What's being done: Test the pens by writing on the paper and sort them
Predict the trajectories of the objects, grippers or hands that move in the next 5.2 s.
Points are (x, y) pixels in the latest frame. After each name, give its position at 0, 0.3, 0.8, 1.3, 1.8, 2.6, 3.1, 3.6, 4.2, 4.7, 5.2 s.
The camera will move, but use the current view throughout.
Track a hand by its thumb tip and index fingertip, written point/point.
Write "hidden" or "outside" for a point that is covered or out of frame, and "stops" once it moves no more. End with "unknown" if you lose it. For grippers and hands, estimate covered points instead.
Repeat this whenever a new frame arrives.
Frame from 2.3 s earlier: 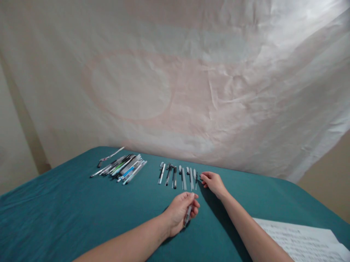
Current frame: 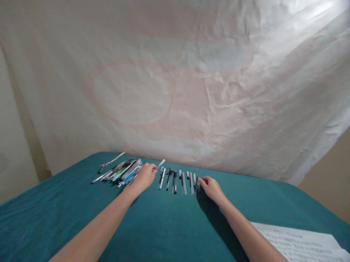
translucent white pen barrel: (153, 171) (177, 191) (180, 224) (176, 225) (184, 226) (185, 219) (188, 216) (193, 223) (194, 211) (179, 189) (179, 189)
translucent pen cap: (162, 162) (188, 175) (192, 197) (191, 193) (206, 180) (201, 176) stops
left hand: (157, 171)/(158, 171) (184, 188)/(184, 188) (192, 194)/(193, 202) (191, 194)/(190, 202) (191, 201)/(195, 204) (193, 203)/(194, 203) (191, 197)/(193, 198) (198, 203)/(198, 207) (195, 201)/(196, 202) (183, 187)/(183, 187) (184, 189)/(184, 189)
right hand: (199, 179)/(200, 182) (197, 174)/(193, 180) (190, 190)/(194, 196) (189, 191)/(193, 198) (206, 177)/(205, 179) (202, 175)/(201, 176) (195, 187)/(193, 197) (195, 196)/(194, 202) (200, 193)/(195, 202) (196, 196)/(193, 208) (196, 197)/(194, 206)

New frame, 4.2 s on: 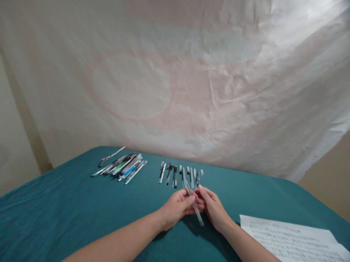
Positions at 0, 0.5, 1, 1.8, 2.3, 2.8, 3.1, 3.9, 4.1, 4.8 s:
translucent white pen barrel: (195, 205) (180, 183) stops
small pen end plug: hidden (194, 192) (194, 191) (195, 193) (193, 194) (194, 195) (193, 195) (193, 196) (194, 194) (203, 175)
left hand: (196, 195)/(196, 197) (183, 182)/(183, 182) (184, 183)/(185, 184) stops
right hand: (200, 188)/(195, 196) (197, 191)/(193, 202) (197, 191)/(194, 200) (196, 191)/(192, 201) (195, 193)/(192, 203) (194, 194)/(193, 201) (194, 194)/(193, 202) (193, 196)/(192, 198) (195, 194)/(193, 193) (205, 176)/(201, 175)

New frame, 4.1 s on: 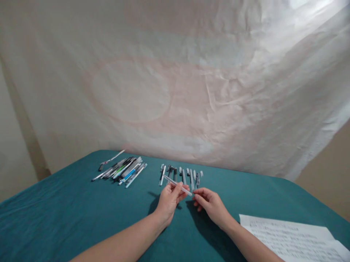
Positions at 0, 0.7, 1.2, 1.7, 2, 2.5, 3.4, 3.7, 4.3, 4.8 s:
small pen end plug: (194, 195) (203, 176) stops
right hand: (195, 195)/(193, 194) (205, 178)/(201, 176) (205, 178)/(202, 175) (206, 178)/(202, 175) (206, 176)/(203, 174) (192, 198)/(189, 196) (195, 200)/(194, 199) (193, 199)/(194, 201) (197, 202)/(197, 202) (204, 203)/(202, 204)

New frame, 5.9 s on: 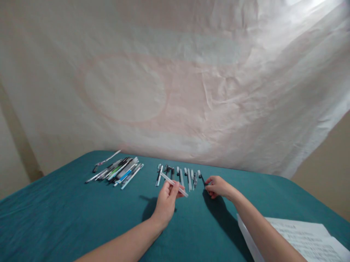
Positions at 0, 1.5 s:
translucent white pen barrel: (174, 185) (201, 178)
right hand: (207, 189)/(205, 184) (202, 173)/(202, 178)

